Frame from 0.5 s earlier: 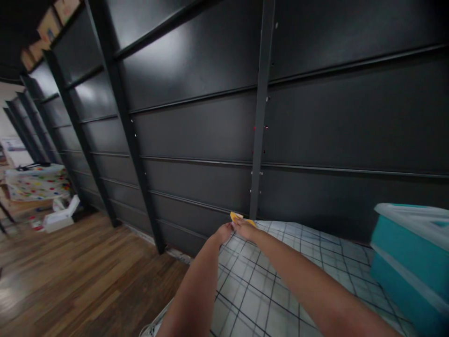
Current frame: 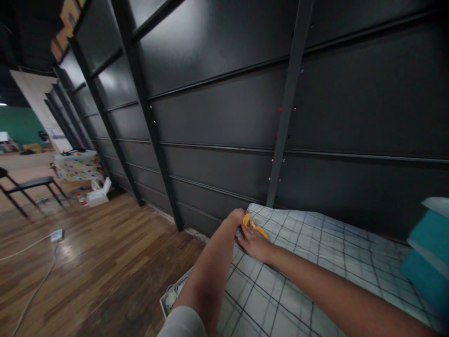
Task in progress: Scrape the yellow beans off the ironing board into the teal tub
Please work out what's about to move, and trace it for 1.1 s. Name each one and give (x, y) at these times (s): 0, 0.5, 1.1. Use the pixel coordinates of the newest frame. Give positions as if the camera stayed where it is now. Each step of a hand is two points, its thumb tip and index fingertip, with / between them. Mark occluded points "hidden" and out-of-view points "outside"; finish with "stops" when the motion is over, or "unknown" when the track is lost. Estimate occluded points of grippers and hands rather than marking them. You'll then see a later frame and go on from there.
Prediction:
yellow cloth: (253, 227) (225, 305) outside
right hand: (236, 237)/(240, 225) outside/(200, 313) outside

